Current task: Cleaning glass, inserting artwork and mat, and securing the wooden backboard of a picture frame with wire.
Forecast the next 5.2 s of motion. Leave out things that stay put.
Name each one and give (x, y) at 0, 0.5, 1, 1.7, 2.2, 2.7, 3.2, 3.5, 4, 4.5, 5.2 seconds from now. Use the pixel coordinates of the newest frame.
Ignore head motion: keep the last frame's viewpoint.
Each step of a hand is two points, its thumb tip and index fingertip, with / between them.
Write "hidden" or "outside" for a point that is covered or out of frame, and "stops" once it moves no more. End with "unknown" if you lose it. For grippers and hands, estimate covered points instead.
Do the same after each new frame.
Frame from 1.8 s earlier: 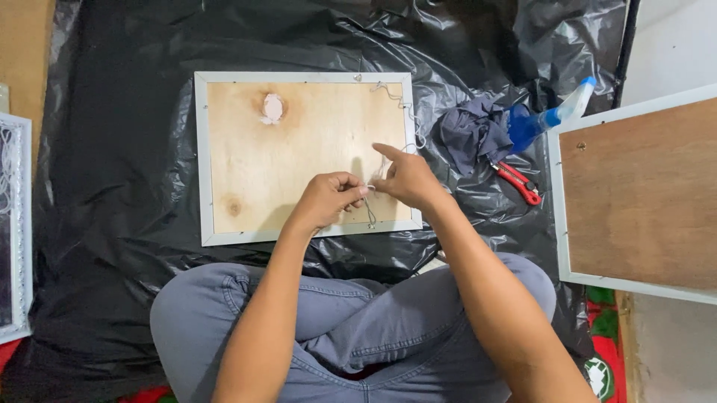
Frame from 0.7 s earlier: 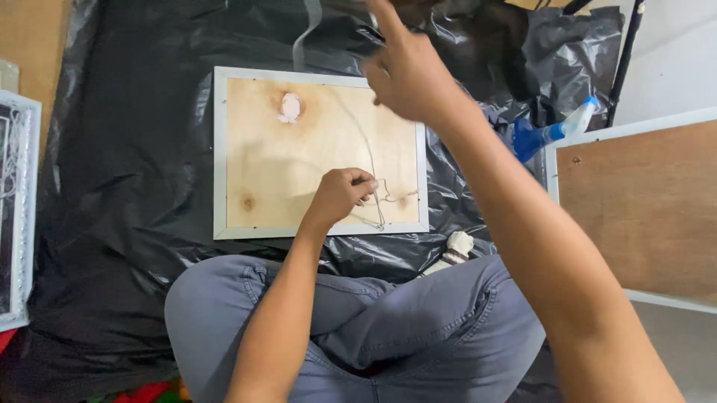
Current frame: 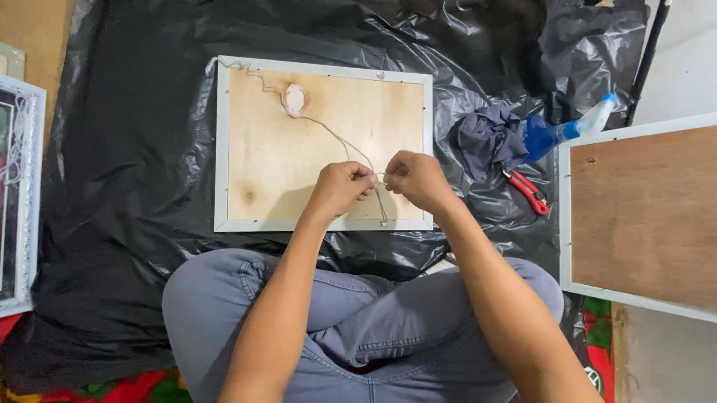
right hand: (390, 182)/(388, 175) (371, 199)/(367, 188) (361, 200)/(380, 184) (382, 182)/(380, 186) (380, 180)/(378, 186) (400, 161)/(392, 166) (393, 167)/(390, 167) (387, 200)/(380, 203) (384, 187)/(377, 185) (386, 179)/(384, 184) (408, 129)/(406, 125)

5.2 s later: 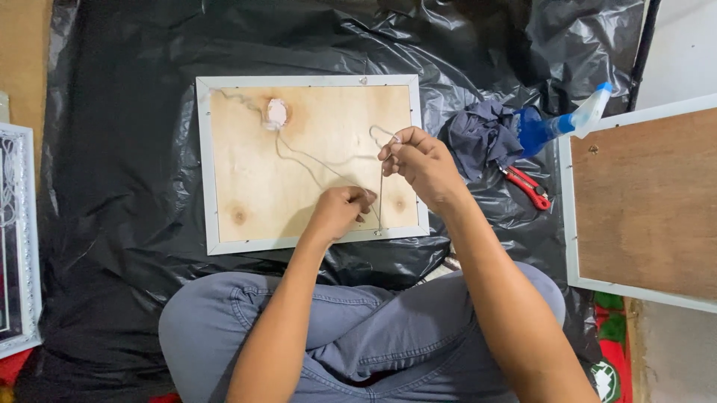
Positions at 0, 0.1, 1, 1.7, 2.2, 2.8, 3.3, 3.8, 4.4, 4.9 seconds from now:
right hand: (393, 148)/(391, 144) (394, 148)/(392, 143) (412, 141)/(410, 140) (378, 197)/(370, 193) (378, 195)/(375, 195) (371, 208)/(364, 205) (374, 209)/(371, 208) (383, 196)/(373, 203) (375, 209)/(370, 190) (371, 202)/(364, 204)

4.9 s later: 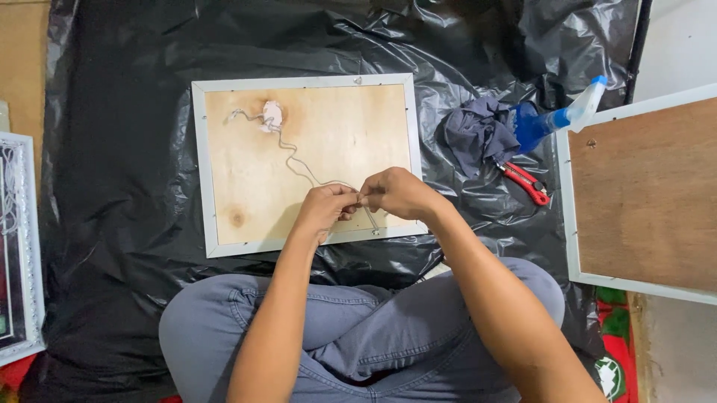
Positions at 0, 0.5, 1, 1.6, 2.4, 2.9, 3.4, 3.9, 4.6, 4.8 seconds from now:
thin grey hanging wire: (347, 185) (352, 183) (356, 178) (358, 176) (348, 177) stops
right hand: (370, 201)/(363, 203) (376, 190)/(371, 191) (380, 195)/(376, 192) (378, 194)/(373, 191) (368, 205)/(373, 206) (394, 184)/(395, 186) (383, 195)/(375, 191) (374, 207)/(363, 201) (370, 207)/(366, 201) (365, 216)/(367, 209)

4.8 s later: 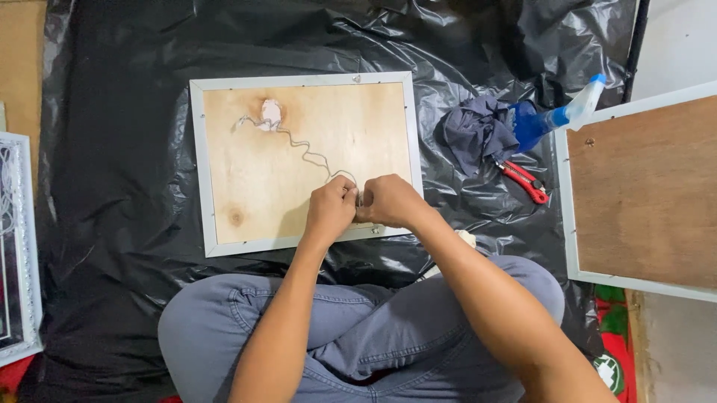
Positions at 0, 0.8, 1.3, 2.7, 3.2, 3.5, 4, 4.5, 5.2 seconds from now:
right hand: (364, 212)/(366, 205) (406, 163)/(411, 147) (375, 197)/(367, 192) (373, 194)/(371, 195) (411, 165)/(410, 159) (391, 193)/(376, 190) (379, 199)/(369, 196) (374, 202)/(364, 197) (363, 208)/(365, 202)

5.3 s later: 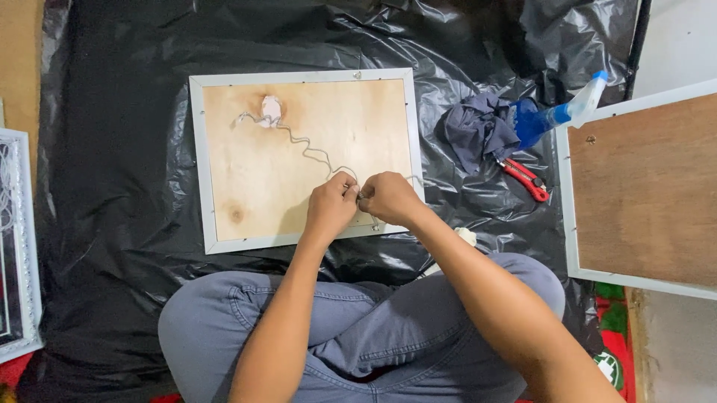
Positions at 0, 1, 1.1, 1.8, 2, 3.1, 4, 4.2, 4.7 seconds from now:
right hand: (364, 204)/(366, 199) (406, 174)/(405, 173) (419, 165)/(418, 160) (373, 202)/(368, 196) (368, 206)/(365, 198) (366, 205)/(373, 202) (405, 158)/(403, 148) (381, 200)/(374, 198) (374, 203)/(367, 197)

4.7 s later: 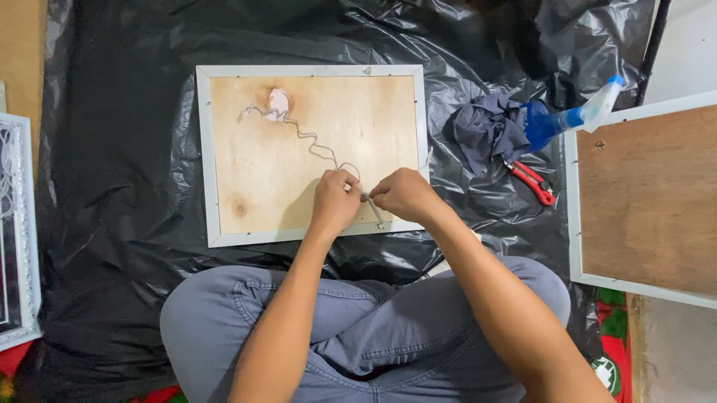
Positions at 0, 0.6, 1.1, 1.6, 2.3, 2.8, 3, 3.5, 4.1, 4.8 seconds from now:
right hand: (381, 200)/(374, 194) (376, 206)/(371, 199) (373, 208)/(377, 203) (371, 206)/(375, 214) (386, 193)/(379, 183) (377, 200)/(373, 192) (377, 200)/(373, 195) (378, 209)/(367, 201) (377, 207)/(370, 200) (375, 202)/(377, 199)

